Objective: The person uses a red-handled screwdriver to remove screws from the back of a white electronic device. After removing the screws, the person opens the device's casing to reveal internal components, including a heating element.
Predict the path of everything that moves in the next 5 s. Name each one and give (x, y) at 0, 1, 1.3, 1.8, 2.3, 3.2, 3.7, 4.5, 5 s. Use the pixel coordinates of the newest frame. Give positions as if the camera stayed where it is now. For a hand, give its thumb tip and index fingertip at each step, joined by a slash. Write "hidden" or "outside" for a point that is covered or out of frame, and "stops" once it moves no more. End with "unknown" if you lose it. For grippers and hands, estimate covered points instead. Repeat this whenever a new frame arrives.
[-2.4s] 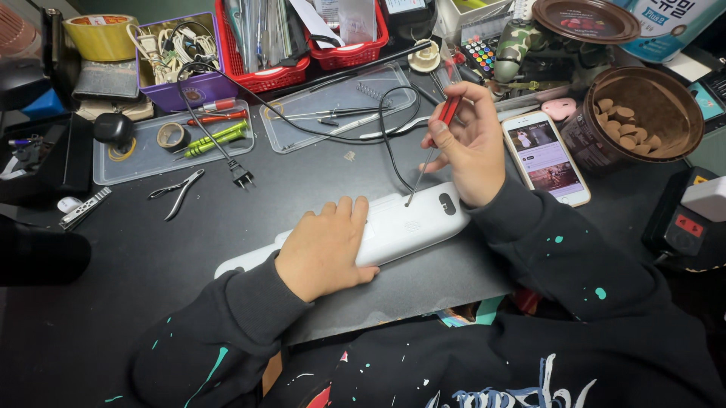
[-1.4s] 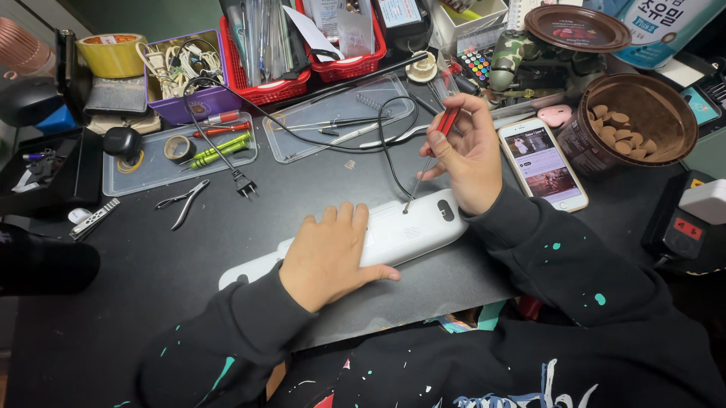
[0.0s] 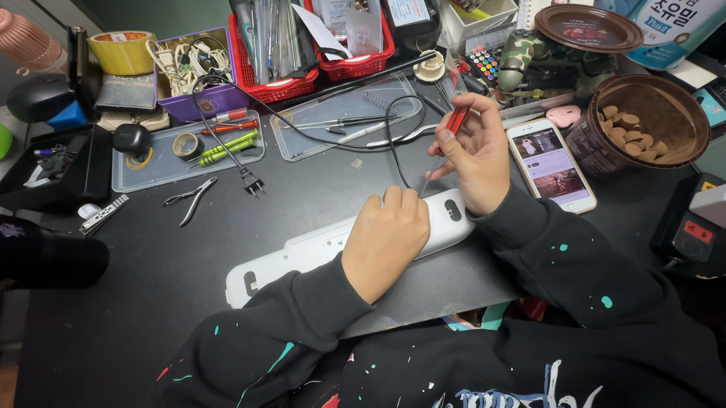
left hand: (407, 213)/(405, 214) (279, 138)/(272, 144) (275, 142)/(270, 145) (285, 151)/(281, 151) (281, 149)/(282, 154) (332, 191)/(331, 174) (398, 267)/(385, 208) (386, 261)/(383, 202) (413, 249)/(400, 189)

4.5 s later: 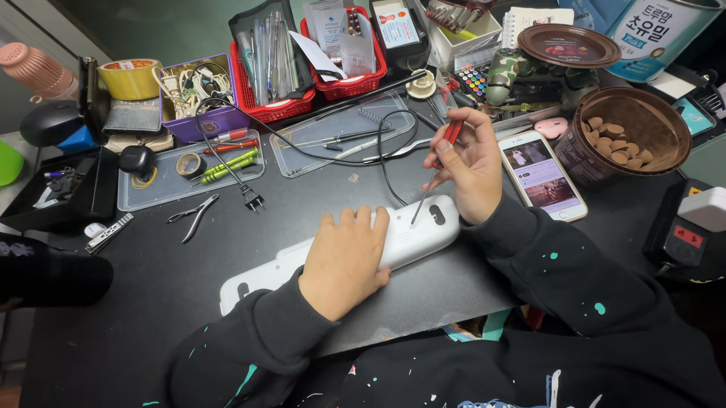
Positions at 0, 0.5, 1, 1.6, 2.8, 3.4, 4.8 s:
red-handled screwdriver: (445, 147) (445, 147) (452, 146) (455, 151) (447, 176) (439, 194) (439, 193)
left hand: (384, 271)/(379, 213) (410, 259)/(396, 201) stops
right hand: (441, 140)/(451, 113) (439, 142)/(452, 113) (445, 144)/(460, 112) (449, 147)/(465, 118) (428, 176)/(445, 153) (423, 199)/(437, 179) (430, 200)/(441, 182)

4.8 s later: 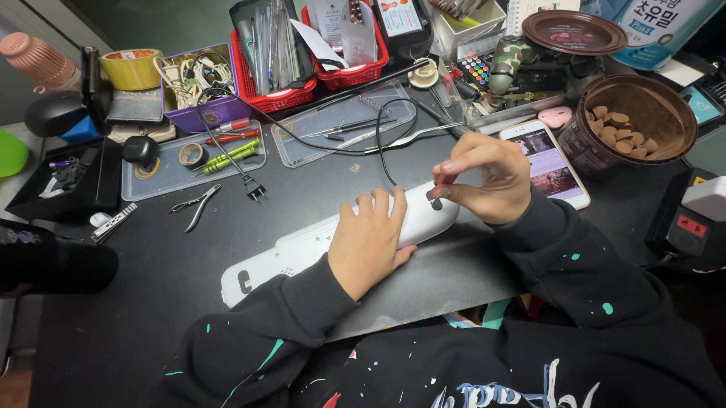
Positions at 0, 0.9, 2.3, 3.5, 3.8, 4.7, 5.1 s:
red-handled screwdriver: (440, 181) (443, 183) (440, 177) (445, 169) (451, 165) stops
right hand: (431, 188)/(442, 169) (430, 193)/(438, 178) (433, 184)/(435, 168) (448, 173)/(440, 151) (442, 174)/(440, 146) (445, 168)/(445, 136) (454, 163)/(442, 143)

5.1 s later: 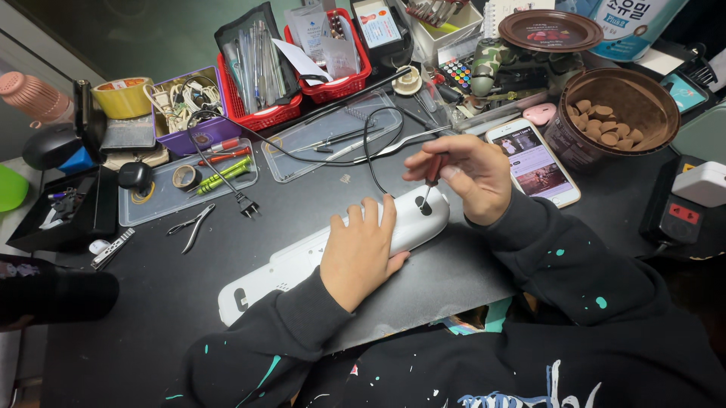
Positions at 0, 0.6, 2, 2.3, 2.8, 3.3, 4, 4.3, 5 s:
right hand: (436, 169)/(422, 150) (420, 176)/(425, 142) (423, 176)/(437, 155) (431, 172)/(434, 150) (431, 172)/(437, 150) (426, 171)/(433, 142) (445, 167)/(436, 150) (428, 170)/(431, 142) (444, 164)/(440, 138)

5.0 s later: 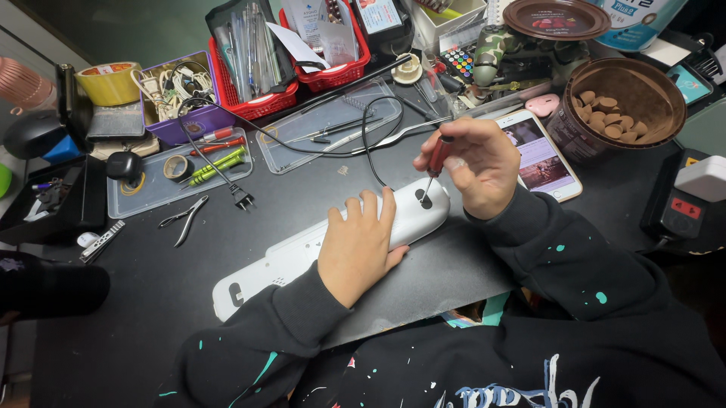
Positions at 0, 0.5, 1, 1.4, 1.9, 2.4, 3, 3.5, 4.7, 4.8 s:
right hand: (446, 156)/(443, 129) (428, 166)/(434, 136) (435, 163)/(436, 129) (451, 155)/(439, 138) (427, 164)/(433, 132) (453, 153)/(443, 126) (430, 162)/(437, 124) (452, 156)/(446, 124) (444, 159)/(441, 135) (435, 162)/(441, 133)

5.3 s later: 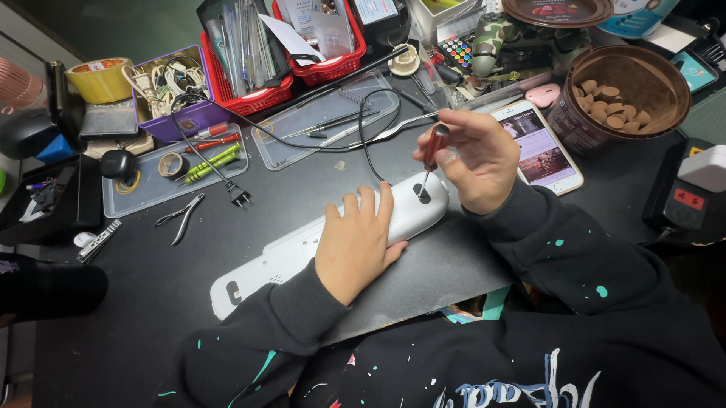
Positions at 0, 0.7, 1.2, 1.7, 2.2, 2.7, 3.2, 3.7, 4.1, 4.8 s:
red-handled screwdriver: (433, 150) (436, 147) (439, 145) (434, 146) (437, 142) (436, 140) (437, 138) (434, 134) (436, 134) (443, 134)
right hand: (435, 154)/(440, 113) (429, 152)/(434, 119) (450, 143)/(441, 115) (430, 154)/(432, 120) (445, 142)/(439, 112) (443, 140)/(439, 106) (443, 141)/(436, 110) (438, 133)/(437, 93) (445, 132)/(440, 92) (453, 130)/(452, 91)

